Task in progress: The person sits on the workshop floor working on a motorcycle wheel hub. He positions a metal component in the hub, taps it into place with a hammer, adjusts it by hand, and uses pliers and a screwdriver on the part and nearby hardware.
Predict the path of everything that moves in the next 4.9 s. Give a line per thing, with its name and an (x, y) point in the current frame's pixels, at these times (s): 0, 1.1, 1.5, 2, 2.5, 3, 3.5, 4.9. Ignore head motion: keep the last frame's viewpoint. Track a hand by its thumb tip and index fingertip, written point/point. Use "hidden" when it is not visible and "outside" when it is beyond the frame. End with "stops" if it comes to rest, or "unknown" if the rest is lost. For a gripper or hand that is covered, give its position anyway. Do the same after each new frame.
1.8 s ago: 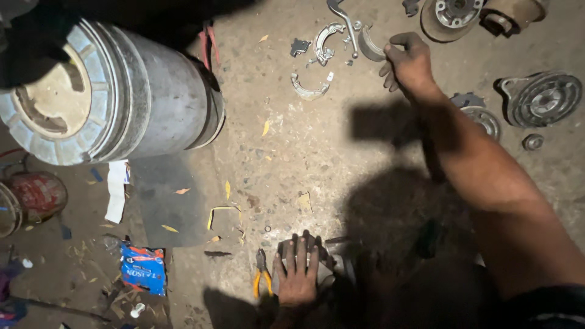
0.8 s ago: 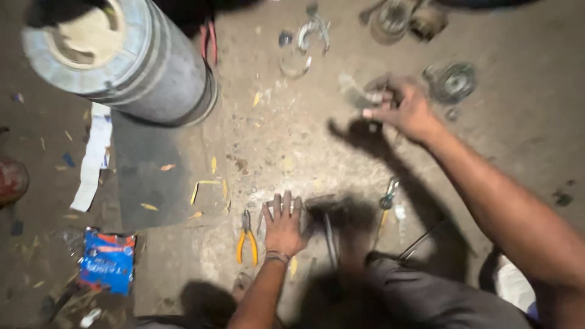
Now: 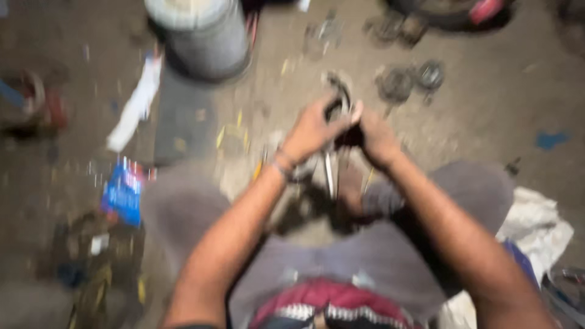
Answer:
curved metal brake shoe: (342, 93) (274, 142) (282, 152) stops
steel hammer: (328, 167) (328, 165) (334, 173) (336, 147) (321, 157) (310, 161) (306, 161) (327, 141)
left hand: (353, 120)/(343, 108) (269, 154)/(271, 149) (276, 165)/(278, 162) (276, 159)/(279, 156) (280, 159)/(282, 157) (279, 161)/(281, 160) stops
right hand: (355, 113)/(343, 124) (318, 145)/(328, 139) (324, 180)/(336, 172) (319, 147)/(329, 152) (298, 160)/(300, 163) (294, 161)/(297, 162) (292, 160)/(298, 161) (294, 141)/(303, 148)

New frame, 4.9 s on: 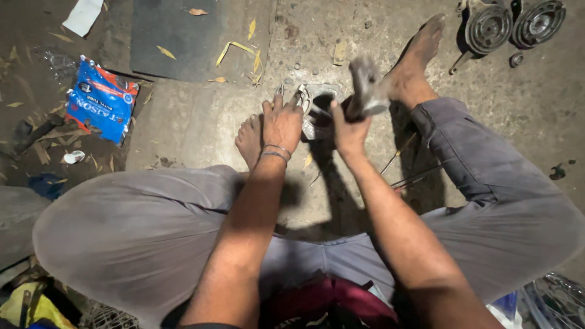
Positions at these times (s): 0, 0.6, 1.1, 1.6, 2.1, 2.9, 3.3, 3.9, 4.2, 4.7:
steel hammer: (363, 93) (333, 111) (330, 112) (331, 111) (326, 115) (367, 93) (364, 79) (359, 88) (336, 102) (338, 101)
left hand: (296, 113)/(297, 113) (298, 112)/(298, 112) (298, 112)/(298, 111) (298, 109)/(300, 108) (299, 109)/(299, 105) (300, 106)/(299, 101) (304, 109)/(297, 100) (308, 111)/(301, 98) stops
right hand: (326, 97)/(334, 107) (316, 112)/(325, 116) (316, 120)/(324, 121) (316, 115)/(323, 124) (314, 121)/(322, 123) (330, 98)/(339, 108) (331, 98)/(339, 111) (325, 102)/(337, 109) (318, 115)/(327, 119) (319, 113)/(329, 122)

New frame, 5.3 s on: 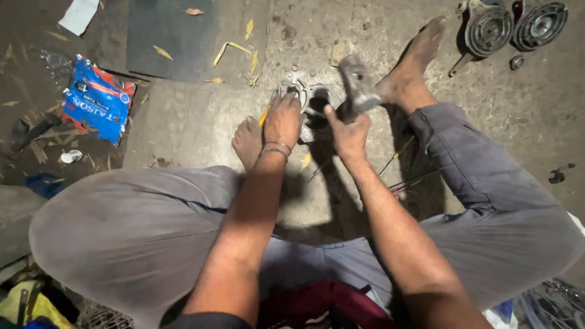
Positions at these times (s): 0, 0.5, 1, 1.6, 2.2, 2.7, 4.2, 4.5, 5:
steel hammer: (356, 90) (369, 90) (359, 88) (327, 109) (318, 113) (348, 106) (326, 115) (360, 112) (354, 127)
left hand: (303, 110)/(300, 99) (307, 113)/(301, 98) (305, 111)/(300, 101) (301, 104)/(300, 99) (303, 66)/(297, 79) (298, 65)/(297, 78) (299, 67)/(301, 78) (297, 63)/(301, 75) (302, 64)/(304, 76)
right hand: (324, 104)/(335, 111) (333, 100)/(345, 107) (325, 101)/(336, 108) (309, 120)/(316, 125) (302, 131)/(313, 134) (317, 116)/(323, 129) (308, 126)/(313, 128) (323, 114)/(329, 121) (321, 124)/(331, 120)

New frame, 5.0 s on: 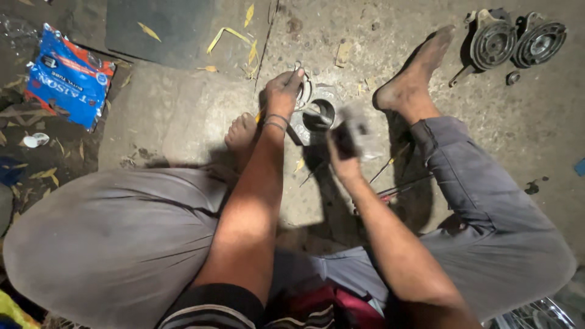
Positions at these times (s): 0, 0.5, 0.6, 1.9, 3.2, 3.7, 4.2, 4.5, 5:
steel hammer: (355, 133) (337, 115) (322, 119) (351, 151) (364, 108) (363, 115) (373, 117) (332, 113) (341, 100)
left hand: (305, 62)/(305, 74) (306, 63)/(306, 76) (308, 64)/(306, 76) (318, 55)/(308, 72) (319, 60)/(306, 76) (321, 64)/(306, 76) stops
right hand: (322, 128)/(331, 124) (315, 126)/(323, 131) (309, 133)/(318, 134) (327, 140)/(328, 129) (332, 124)/(340, 135) (329, 122)/(335, 131) (334, 115)/(344, 116) (321, 130)/(330, 135) (320, 122)/(331, 131)

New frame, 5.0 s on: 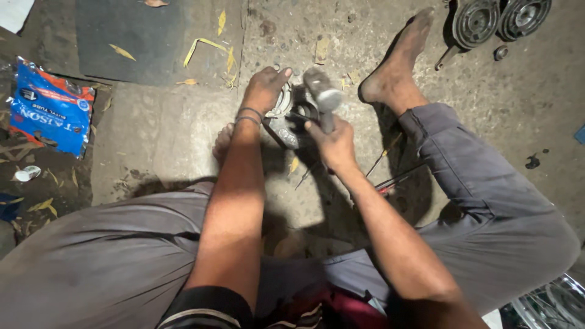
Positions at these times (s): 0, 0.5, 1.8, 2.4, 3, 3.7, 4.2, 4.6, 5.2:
curved metal brake shoe: (283, 98) (284, 93) (288, 84) (290, 87) (290, 86) (289, 92) (288, 91) (286, 91) (288, 85)
steel hammer: (324, 98) (312, 116) (305, 113) (315, 120) (336, 110) (308, 124) (307, 124) (305, 122) (333, 103)
left hand: (296, 65)/(287, 78) (297, 61)/(286, 72) (286, 52)/(282, 68) (287, 56)/(284, 69) (289, 56)/(283, 71) (294, 61)/(286, 73) (293, 59)/(285, 74) (292, 63)/(284, 76) (291, 66)/(282, 74)
right hand: (306, 123)/(318, 130) (295, 137)/(304, 145) (291, 136)/(304, 141) (304, 139)/(315, 145) (312, 131)/(319, 133) (302, 141)/(311, 140) (301, 141)/(310, 138) (299, 138)/(306, 133) (312, 129)/(321, 133)

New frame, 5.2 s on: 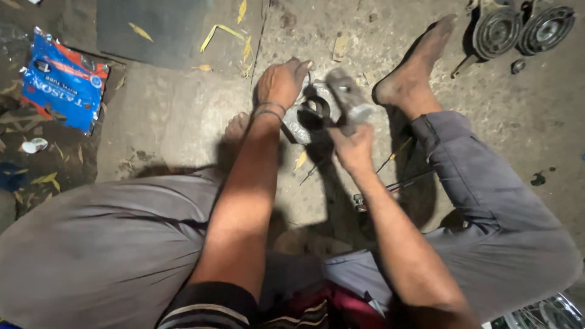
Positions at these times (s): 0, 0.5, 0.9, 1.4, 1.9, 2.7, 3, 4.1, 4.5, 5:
curved metal brake shoe: (304, 80) (303, 81) (302, 84) (300, 85) (301, 87) (299, 89) (296, 91) stops
steel hammer: (348, 102) (351, 100) (333, 107) (355, 93) (385, 87) (323, 114) (368, 127) (321, 115) (343, 121) (330, 112)
left hand: (310, 61)/(299, 69) (311, 62)/(299, 70) (310, 65)/(297, 73) (307, 66)/(294, 72) (309, 70)/(297, 77) (309, 71)/(297, 77) (306, 73)/(293, 80) stops
right hand: (325, 126)/(333, 131) (324, 124)/(332, 123) (322, 128)/(335, 134) (329, 116)/(341, 129) (340, 109)/(348, 120) (317, 131)/(325, 132) (333, 126)/(331, 110) (312, 129)/(320, 122) (321, 123)/(329, 113) (318, 116)/(326, 117)

